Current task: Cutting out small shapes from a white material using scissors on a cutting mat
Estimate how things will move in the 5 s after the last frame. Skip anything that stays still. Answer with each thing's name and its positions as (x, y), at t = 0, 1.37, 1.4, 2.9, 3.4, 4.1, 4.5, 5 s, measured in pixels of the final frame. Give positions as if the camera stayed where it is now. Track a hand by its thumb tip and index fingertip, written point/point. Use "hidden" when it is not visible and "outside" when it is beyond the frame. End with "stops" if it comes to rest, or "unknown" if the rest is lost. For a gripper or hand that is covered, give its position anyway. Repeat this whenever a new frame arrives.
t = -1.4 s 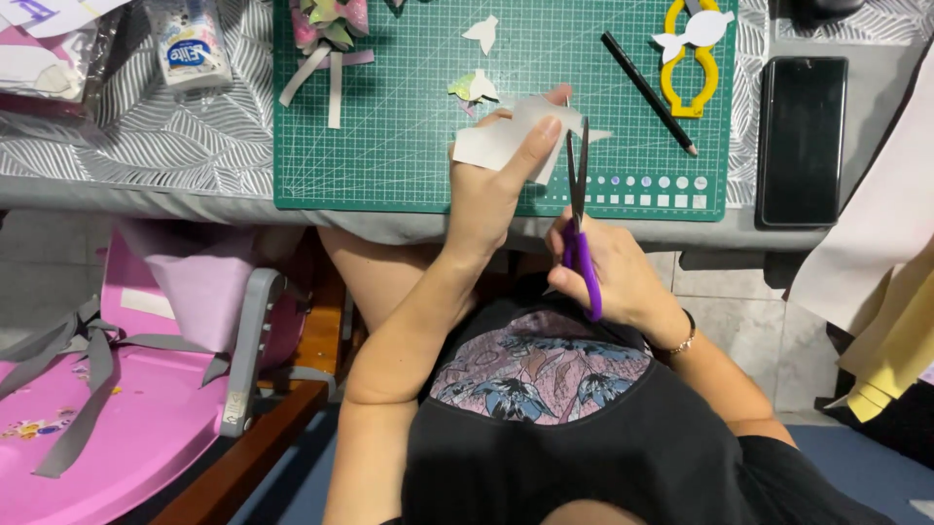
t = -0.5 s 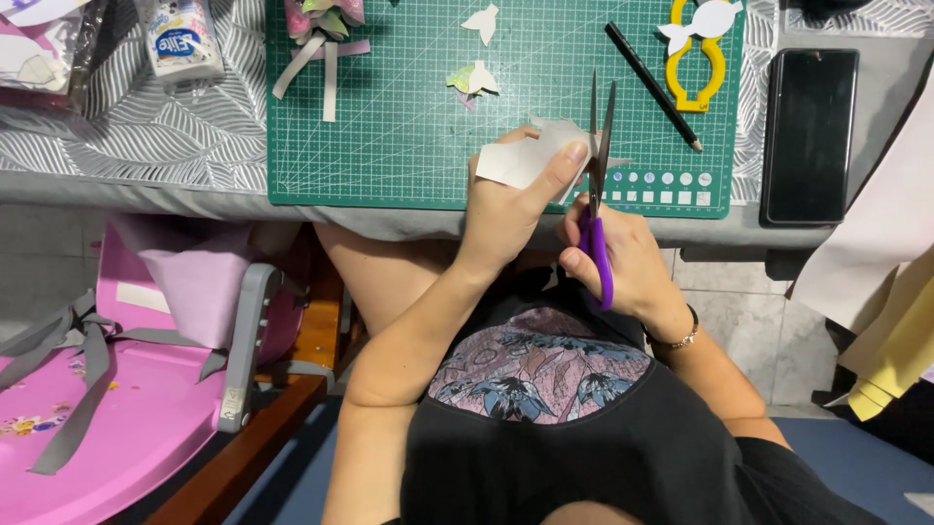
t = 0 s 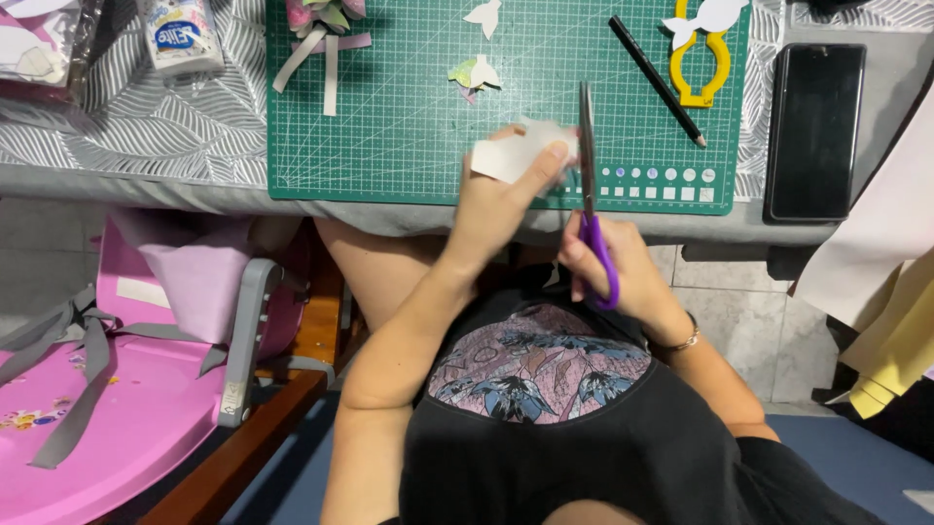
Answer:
purple-handled scissors: (590, 209) (684, 126) (683, 130) (589, 208) (591, 211) (599, 201) stops
white material piece with traced shape: (525, 152) (549, 118) (547, 114) (550, 108) (555, 105) (548, 146) (544, 142) (551, 142)
left hand: (565, 152)/(546, 154) (557, 162)/(560, 156) (554, 159)/(557, 151) (562, 155)/(553, 166) (564, 156)/(556, 169) (571, 167)/(559, 204) (566, 177)/(560, 187) (565, 168)/(548, 202)
right hand: (561, 244)/(564, 265) (599, 148)/(637, 161) (606, 147)/(635, 161) (549, 268)/(567, 243) (548, 269)/(567, 245) (554, 279)/(557, 232) (560, 276)/(565, 247) (558, 285)/(563, 240)

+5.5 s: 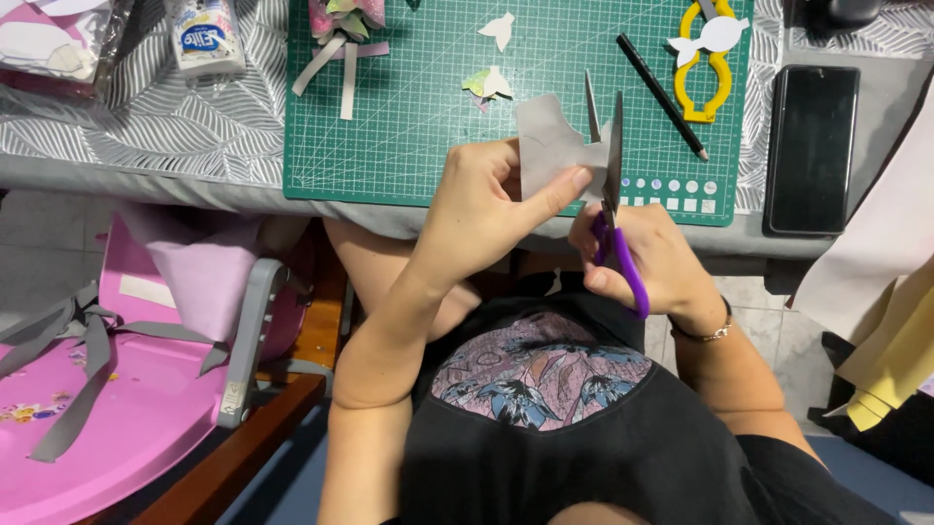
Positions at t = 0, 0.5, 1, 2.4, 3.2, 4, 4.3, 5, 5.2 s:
purple-handled scissors: (610, 213) (615, 212) (615, 208) (618, 192) (623, 192) (626, 193) (625, 196) (635, 202) (635, 203)
white material piece with traced shape: (556, 147) (556, 149) (561, 149) (619, 95) (626, 95) (642, 115) (638, 119) (641, 135) (641, 137)
left hand: (580, 176)/(564, 196) (583, 165)/(557, 196) (591, 163)/(565, 196) (588, 128)/(550, 81) (598, 150)/(591, 141) (594, 149)/(603, 162) (587, 152)/(596, 167) (590, 160)/(593, 177) (592, 162)/(594, 178)
right hand: (576, 286)/(589, 262) (587, 287)/(597, 261) (579, 275)/(591, 255) (593, 255)/(605, 236) (592, 261)/(597, 234) (603, 277)/(605, 243) (606, 271)/(617, 246) (614, 274)/(642, 256) (614, 271)/(645, 256)

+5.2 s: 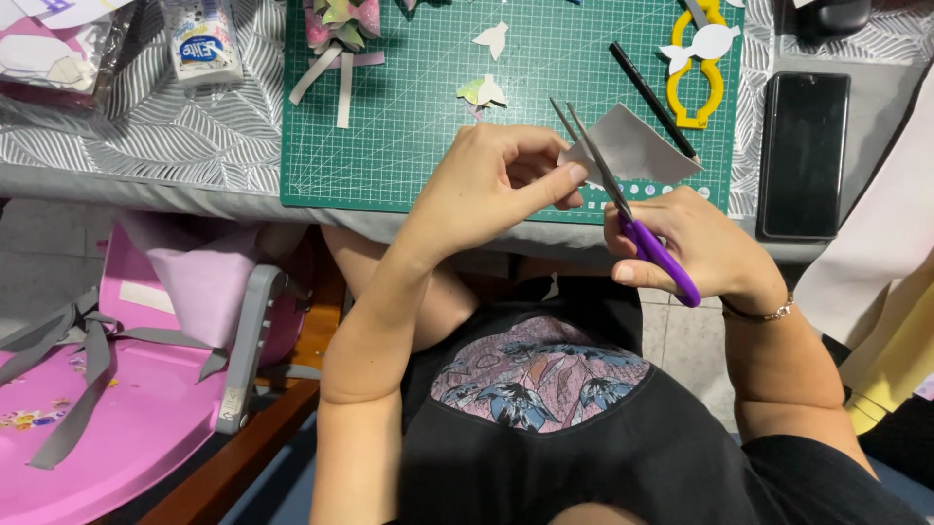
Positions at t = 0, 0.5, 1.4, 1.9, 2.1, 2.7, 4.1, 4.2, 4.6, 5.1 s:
purple-handled scissors: (625, 211) (616, 208) (590, 209) (594, 209) (593, 208) (600, 212) (615, 208) (613, 207) (620, 196) (622, 198)
white material piece with traced shape: (626, 149) (633, 145) (613, 136) (616, 136) (613, 137) (618, 150) (611, 145) (610, 144) stops
left hand: (579, 173)/(581, 189) (583, 157)/(590, 171) (584, 174)/(580, 198) (586, 165)/(581, 188) (586, 166)/(580, 184) (587, 166)/(579, 183) (583, 162)/(589, 155) (582, 157)/(588, 149) (574, 144)/(573, 153) (565, 148)/(571, 159)
right hand: (604, 279)/(635, 264) (593, 276)/(612, 258) (554, 270)/(552, 252) (556, 273)/(555, 250) (553, 266)/(558, 254) (563, 274)/(569, 254) (578, 268)/(593, 248) (575, 268)/(589, 248) (597, 267)/(592, 237) (600, 276)/(610, 252)

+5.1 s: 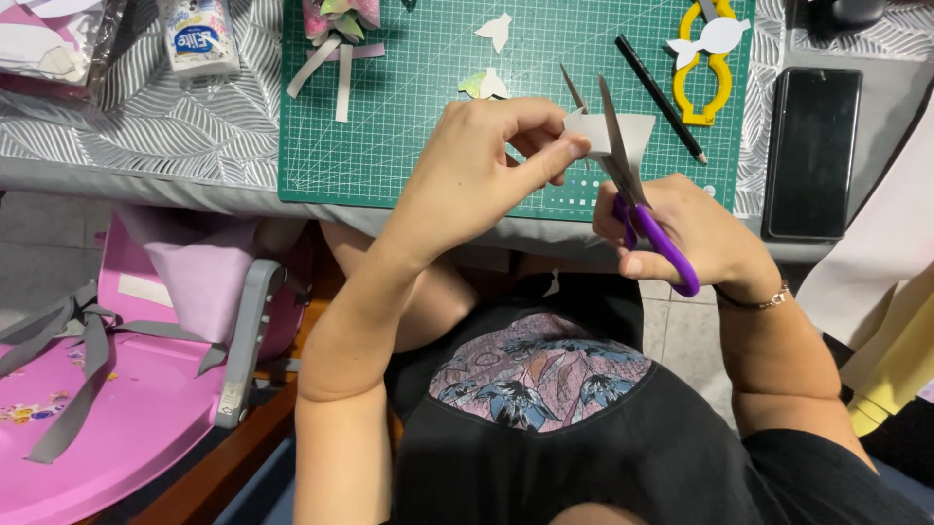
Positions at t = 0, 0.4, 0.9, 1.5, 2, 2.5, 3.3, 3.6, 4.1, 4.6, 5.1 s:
purple-handled scissors: (630, 194) (634, 198) (626, 194) (616, 192) (617, 192) (623, 196) (601, 211) (603, 202) (611, 203) (626, 208) (634, 211)
white material piece with traced shape: (613, 137) (614, 140) (622, 142) (619, 143) (626, 148) (623, 152) (605, 160) (610, 161) (609, 161) (607, 171) (604, 175)
left hand: (573, 143)/(579, 155) (587, 146)/(577, 167) (598, 135)/(588, 157) (594, 138)/(598, 145) (603, 143)/(600, 156) (596, 146)/(596, 161) (587, 146)/(580, 166) (598, 150)/(585, 172) (592, 152)/(575, 174) (599, 170)/(592, 179) (598, 178)/(601, 180)
right hand: (607, 274)/(617, 250) (623, 272)/(630, 246) (604, 268)/(609, 242) (591, 258)/(597, 236) (593, 256)/(594, 232) (603, 263)/(609, 240) (586, 277)/(583, 256) (584, 267)/(577, 243) (589, 266)/(600, 245) (607, 275)/(629, 252) (614, 278)/(646, 254)

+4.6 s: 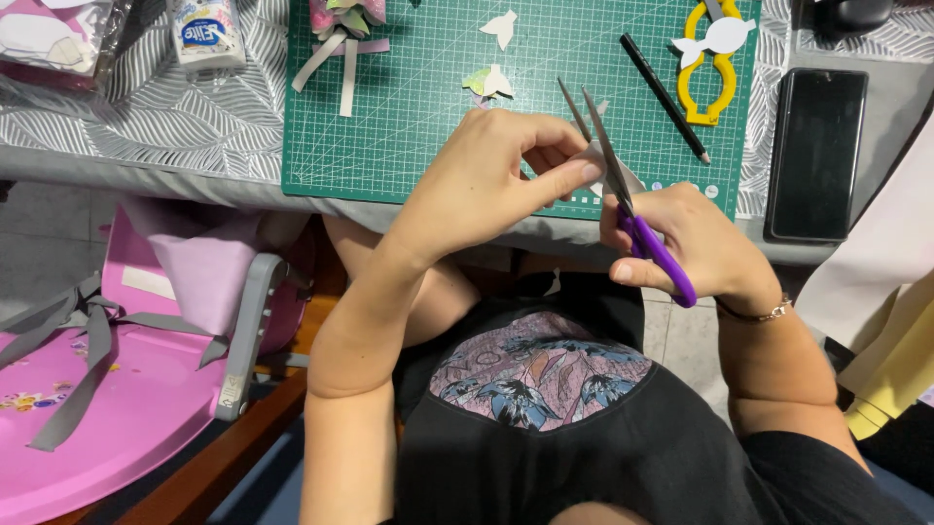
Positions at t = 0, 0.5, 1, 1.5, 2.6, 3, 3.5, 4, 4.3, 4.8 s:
purple-handled scissors: (626, 209) (635, 211) (629, 205) (609, 203) (703, 183) (726, 156) (693, 130) (688, 158) (609, 219) (616, 215)
white material piece with traced shape: (607, 171) (605, 174) (619, 169) (607, 156) (480, 32) stops
left hand: (599, 169)/(592, 178) (598, 177)/(601, 180) (595, 152)/(604, 161) (590, 146)/(600, 154) (597, 171)/(592, 115) (572, 157)/(573, 99) (582, 149)/(582, 134) (600, 133)/(593, 133) (605, 138)/(594, 140) (607, 145)/(593, 156)
right hand: (607, 274)/(629, 253) (613, 278)/(646, 255) (603, 272)/(630, 254) (566, 246)/(587, 249) (645, 204)/(667, 226) (659, 169)/(685, 186) (634, 151)/(666, 162) (633, 179)/(635, 197) (565, 268)/(577, 240) (570, 259)/(587, 240)

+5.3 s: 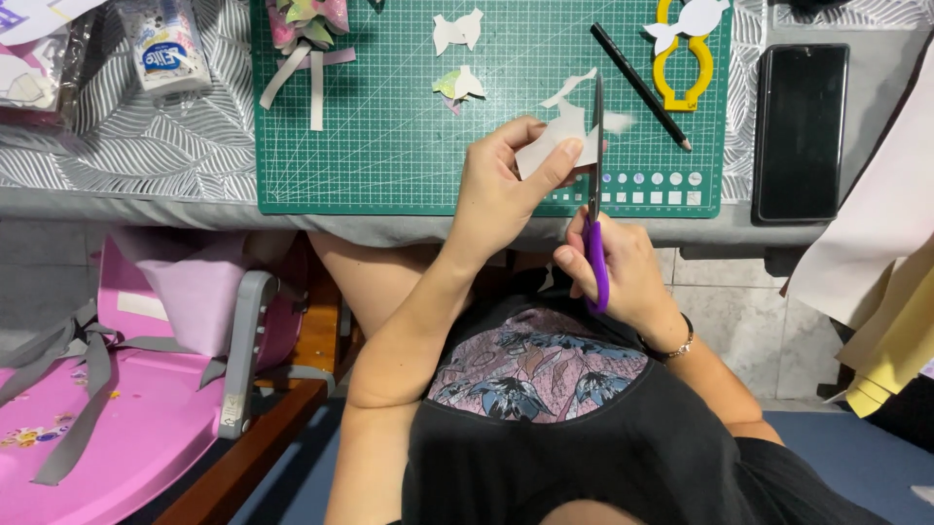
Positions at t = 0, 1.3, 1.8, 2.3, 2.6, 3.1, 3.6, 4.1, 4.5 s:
purple-handled scissors: (595, 209) (643, 133) (590, 225) (575, 214) (579, 205) (581, 206) stops
jagged white material piece: (560, 141) (534, 147) (526, 115) (541, 121) (553, 123) (555, 124) (557, 123) (559, 124) (565, 141)
left hand: (578, 145)/(568, 151) (529, 159)/(524, 150) (526, 149)/(520, 154) (548, 148)/(538, 164) (551, 156)/(545, 171) (555, 157)/(549, 170) (563, 153)/(554, 171) (568, 156)/(561, 161) (577, 158)/(569, 163)
right hand: (553, 251)/(573, 261) (555, 166)/(604, 169) (552, 286)/(561, 246) (535, 280)/(551, 238) (537, 275)/(552, 233) (540, 278)/(555, 234) (544, 262)/(562, 236) (545, 261)/(564, 240) (543, 270)/(558, 233)

